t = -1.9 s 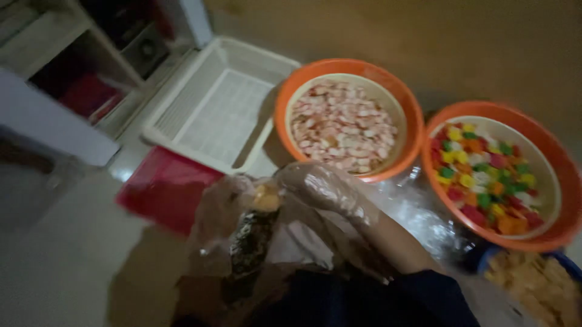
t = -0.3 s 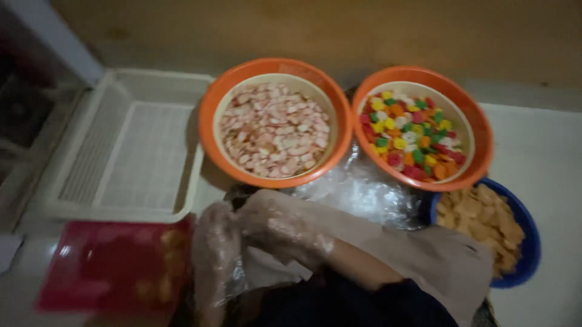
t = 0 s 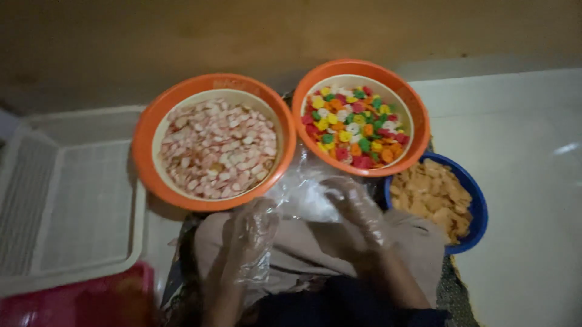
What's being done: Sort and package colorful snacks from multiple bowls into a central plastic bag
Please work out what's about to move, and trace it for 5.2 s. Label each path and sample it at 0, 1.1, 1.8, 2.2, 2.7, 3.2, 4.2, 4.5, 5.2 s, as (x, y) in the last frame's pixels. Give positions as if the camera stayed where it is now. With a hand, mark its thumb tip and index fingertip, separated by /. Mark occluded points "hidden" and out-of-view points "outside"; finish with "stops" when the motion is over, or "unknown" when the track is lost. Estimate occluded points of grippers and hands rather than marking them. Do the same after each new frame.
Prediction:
clear plastic snack bag: (314, 193) (400, 175) (408, 190) (405, 190) (393, 193) (394, 193) (396, 191) (394, 191) (414, 194)
left hand: (269, 212)/(271, 213) (323, 183)/(324, 166) (383, 188)/(380, 178) (403, 189)/(399, 185) (375, 181)/(379, 181) (395, 186)/(394, 181) (405, 182)/(402, 177) (414, 189)/(411, 180) (413, 184)/(405, 172)
right hand: (326, 193)/(324, 183) (418, 186)/(413, 182) (446, 192)/(449, 192) (413, 186)/(423, 167) (405, 180)/(408, 172) (396, 180)/(398, 172) (394, 173)/(392, 167) (388, 175)/(389, 168) (428, 189)/(432, 183)

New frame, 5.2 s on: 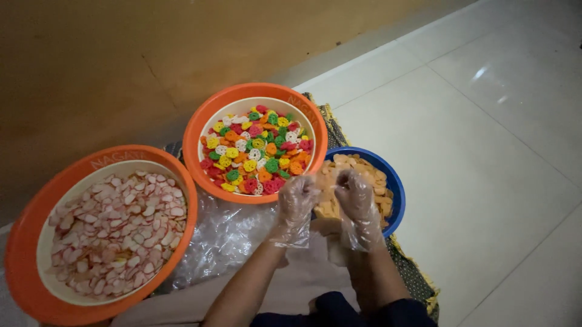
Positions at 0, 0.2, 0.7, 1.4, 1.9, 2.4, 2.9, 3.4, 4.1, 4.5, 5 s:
clear plastic snack bag: (326, 198) (336, 198) (329, 199) (331, 196) (333, 199) (343, 202) (347, 202) (339, 197) (336, 196) (336, 197) (345, 201)
left hand: (320, 190)/(309, 181) (331, 190)/(333, 184) (323, 184)/(316, 181) (323, 180)/(323, 178) (324, 180)/(323, 184) (332, 182)/(330, 177) (334, 179)/(332, 173) (324, 180)/(324, 174) (321, 178)/(324, 172) (321, 180)/(319, 174) (327, 182)/(326, 175)
right hand: (337, 187)/(337, 181) (344, 186)/(343, 180) (338, 184)/(342, 177) (332, 208)/(340, 205) (354, 193)/(353, 196) (341, 196)/(340, 184) (353, 192)/(347, 181) (351, 205)/(354, 194) (338, 208)/(344, 206) (345, 202)/(349, 201) (350, 189)/(348, 183)

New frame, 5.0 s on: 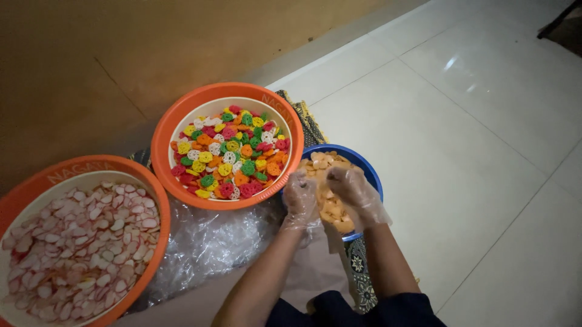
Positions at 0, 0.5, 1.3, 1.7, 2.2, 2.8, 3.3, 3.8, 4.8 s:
left hand: (306, 180)/(304, 174) (302, 176)/(302, 169) (303, 171)/(298, 167) (306, 175)/(302, 170) (304, 171)/(302, 169) (301, 175)/(299, 170) stops
right hand: (329, 186)/(327, 180) (330, 173)/(333, 164) (317, 208)/(322, 205) (343, 195)/(347, 194) (317, 184)/(320, 168) (339, 206)/(346, 207) (341, 197)/(345, 199) (350, 181)/(333, 181) (317, 220)/(322, 201)

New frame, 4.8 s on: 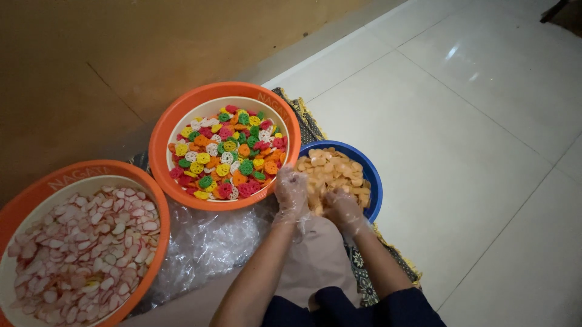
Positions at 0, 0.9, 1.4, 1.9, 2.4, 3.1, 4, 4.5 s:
right hand: (317, 219)/(321, 200) (322, 176)/(333, 172) (312, 183)/(307, 175) (325, 222)/(329, 209) (337, 210)/(339, 210) (318, 178)/(318, 174) (327, 220)/(329, 209) (335, 185)/(339, 170)

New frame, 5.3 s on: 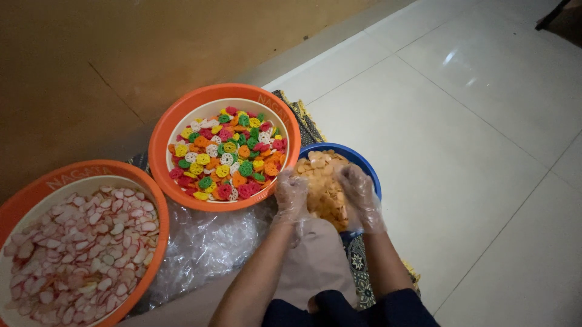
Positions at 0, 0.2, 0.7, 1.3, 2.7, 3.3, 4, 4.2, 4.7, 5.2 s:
left hand: (294, 174)/(292, 167) (295, 175)/(293, 166) (291, 177)/(291, 170) (294, 177)/(290, 169) (309, 178)/(300, 172) (311, 172)/(305, 167) (308, 178)/(300, 171) (310, 180)/(302, 172) (305, 176)/(297, 170) (300, 176)/(297, 172)
right hand: (336, 179)/(339, 173) (319, 212)/(323, 201) (318, 198)/(315, 197) (310, 216)/(315, 207) (326, 184)/(323, 178) (325, 183)/(324, 177) (328, 177)/(329, 184) (338, 186)/(320, 188) (326, 200)/(332, 202) (330, 205)/(334, 205)

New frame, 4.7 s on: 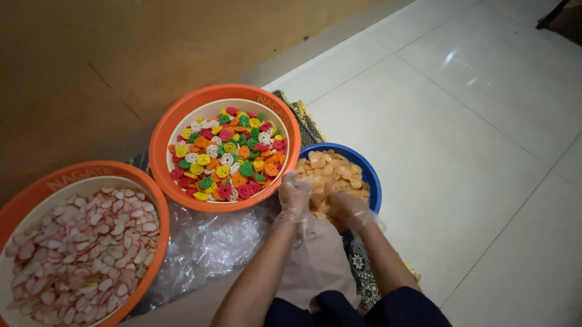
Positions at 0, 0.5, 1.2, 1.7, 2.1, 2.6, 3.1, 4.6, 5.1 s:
clear plastic snack bag: (319, 199) (319, 199) (325, 203) (325, 203) (323, 203) (323, 204) (299, 216) outside outside
left hand: (305, 178)/(297, 172) (300, 178)/(297, 174) (307, 180)/(301, 175) (307, 182)/(300, 176) (307, 180)/(300, 176) (311, 181)/(309, 179) (281, 195)/(275, 206) outside outside
right hand: (326, 203)/(332, 204) (330, 207)/(334, 207) (317, 188)/(317, 180) (335, 193)/(320, 185) (332, 189)/(332, 188) (323, 189)/(323, 183) (300, 212)/(298, 210) outside outside

